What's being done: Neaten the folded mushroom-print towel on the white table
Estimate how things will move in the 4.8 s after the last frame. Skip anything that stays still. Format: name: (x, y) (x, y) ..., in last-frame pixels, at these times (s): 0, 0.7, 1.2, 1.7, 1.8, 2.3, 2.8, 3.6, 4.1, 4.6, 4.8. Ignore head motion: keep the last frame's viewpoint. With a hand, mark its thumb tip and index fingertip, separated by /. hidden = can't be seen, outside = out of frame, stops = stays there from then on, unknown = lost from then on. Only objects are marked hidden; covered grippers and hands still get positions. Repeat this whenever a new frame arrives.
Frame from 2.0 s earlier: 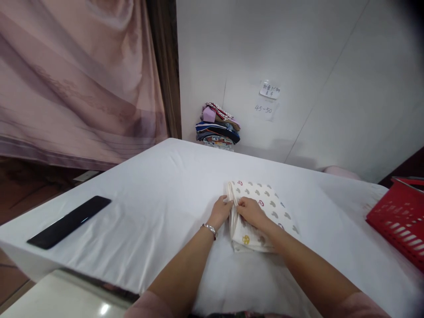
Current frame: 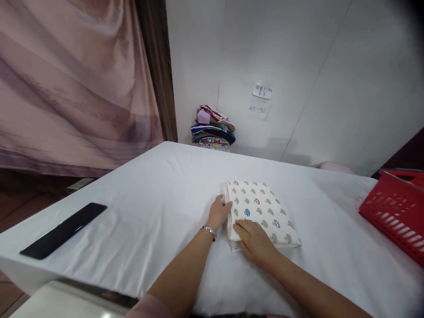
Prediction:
left hand: (230, 203)/(223, 195) (229, 203)/(224, 196) (230, 204)/(223, 196) (230, 203)/(224, 196) (229, 203)/(224, 196) (225, 191)/(220, 186) (225, 185)/(229, 183) (244, 193)/(241, 185) (241, 195)/(237, 186) stops
right hand: (243, 239)/(232, 229) (242, 241)/(231, 229) (241, 237)/(232, 228) (241, 252)/(231, 239) (241, 251)/(231, 239) (241, 257)/(229, 239) (240, 257)/(229, 238) (238, 257)/(229, 237) (248, 194)/(247, 183) (250, 191)/(251, 185) (259, 197)/(260, 189)

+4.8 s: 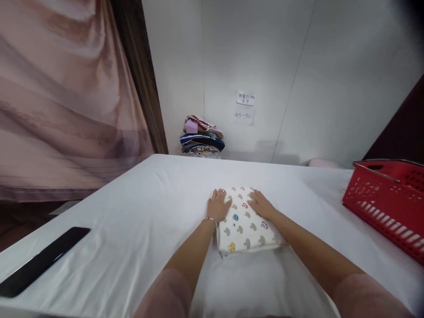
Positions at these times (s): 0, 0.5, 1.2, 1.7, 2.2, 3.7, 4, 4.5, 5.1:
folded mushroom-print towel: (245, 218) (247, 217) (254, 214) stops
left hand: (230, 201)/(227, 192) (220, 201)/(215, 194) (226, 217)/(224, 212) (219, 200)/(217, 192) (216, 196)/(220, 194) (228, 212)/(228, 215) (230, 213)/(230, 217) (231, 215)/(231, 219) (227, 205)/(228, 209)
right hand: (249, 201)/(250, 193) (265, 213)/(270, 202) (268, 201)/(266, 193) (247, 245)/(241, 226) (248, 255)/(241, 230) (239, 215)/(238, 220) (239, 214)/(237, 217) (238, 215)/(237, 217) (238, 216)/(232, 217)

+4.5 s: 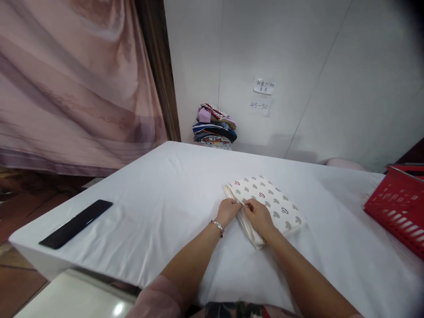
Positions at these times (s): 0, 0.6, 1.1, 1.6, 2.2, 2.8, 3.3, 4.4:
left hand: (239, 206)/(238, 210) (235, 196)/(236, 199) (232, 191)/(232, 195) (230, 189)/(231, 193) (230, 188)/(230, 193) (229, 185)/(230, 190) (233, 189)/(229, 195) (239, 205)/(236, 209)
right hand: (246, 207)/(245, 208) (246, 208)/(239, 208) (265, 179)/(263, 179) (261, 176)/(260, 178) (262, 176)/(261, 177) (261, 176)/(260, 178) (256, 186)/(252, 187) (247, 236)/(245, 227)

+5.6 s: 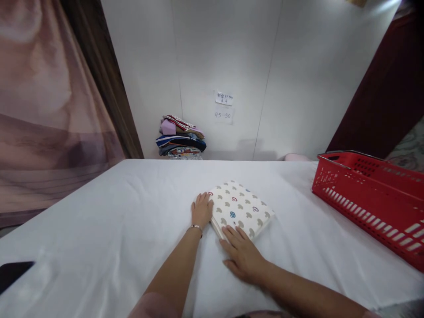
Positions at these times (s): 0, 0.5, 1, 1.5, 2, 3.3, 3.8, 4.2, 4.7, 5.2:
folded mushroom-print towel: (238, 209) (238, 213) (240, 222) stops
left hand: (211, 201)/(210, 194) (211, 201)/(211, 194) (213, 204)/(203, 196) (216, 222)/(207, 210) (217, 224)/(209, 212) (216, 221)/(207, 212) (217, 215)/(215, 217) (217, 215)/(214, 215) (220, 216)/(215, 214) (219, 210)/(219, 210)
right hand: (226, 265)/(218, 242) (256, 199)/(257, 192) (262, 223)/(258, 215) (251, 207)/(255, 198) (245, 211)/(244, 197) (252, 206)/(256, 198) (251, 206)/(254, 203) (252, 209)/(253, 204) (252, 210)/(252, 208) (247, 203)/(248, 206)

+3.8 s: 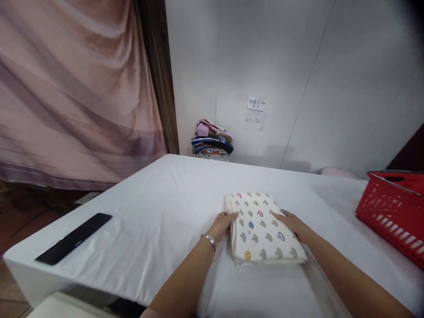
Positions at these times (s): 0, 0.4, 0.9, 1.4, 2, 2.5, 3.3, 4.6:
folded mushroom-print towel: (261, 226) (262, 226) (261, 225) (261, 225) (259, 197) (251, 220) (250, 221) (248, 223)
left hand: (239, 213)/(236, 214) (239, 213)/(236, 213) (242, 214)/(237, 212) (242, 209)/(241, 209) (230, 199)/(236, 189) (216, 225)/(225, 219) (224, 207)/(222, 211) (234, 222)/(221, 230)
right hand: (275, 213)/(278, 211) (275, 216)/(277, 212) (275, 216)/(275, 216) (270, 209)/(271, 213) (280, 196)/(278, 185) (279, 222)/(274, 220) (231, 249)/(230, 255) (267, 230)/(264, 225)

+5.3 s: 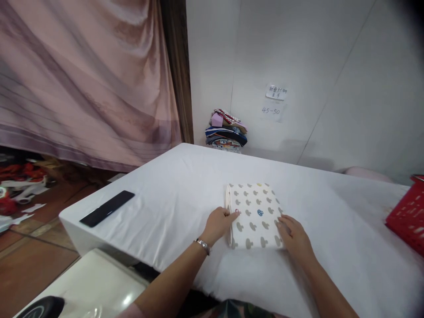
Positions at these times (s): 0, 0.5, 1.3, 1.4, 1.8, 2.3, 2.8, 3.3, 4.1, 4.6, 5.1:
folded mushroom-print towel: (255, 215) (253, 213) (255, 215) (257, 215) (263, 217) (265, 215) (265, 216) (267, 214) (268, 216) (277, 213) (279, 212)
left hand: (237, 212)/(226, 221) (232, 205)/(227, 208) (231, 204)/(226, 199) (232, 205)/(226, 199) (236, 209)/(229, 201) (241, 214)/(232, 202) (244, 213)/(234, 202) (243, 213)/(234, 199) (245, 194)/(236, 181) (251, 204)/(243, 200) (243, 199)/(241, 202)
right hand: (280, 224)/(277, 219) (281, 221)/(278, 217) (274, 207)/(270, 206) (275, 207)/(272, 204) (277, 211)/(275, 209) (280, 207)/(278, 203) (280, 209)/(278, 205) (283, 205)/(280, 195) (284, 209)/(281, 206) (275, 190)/(273, 183) (262, 205)/(259, 199)

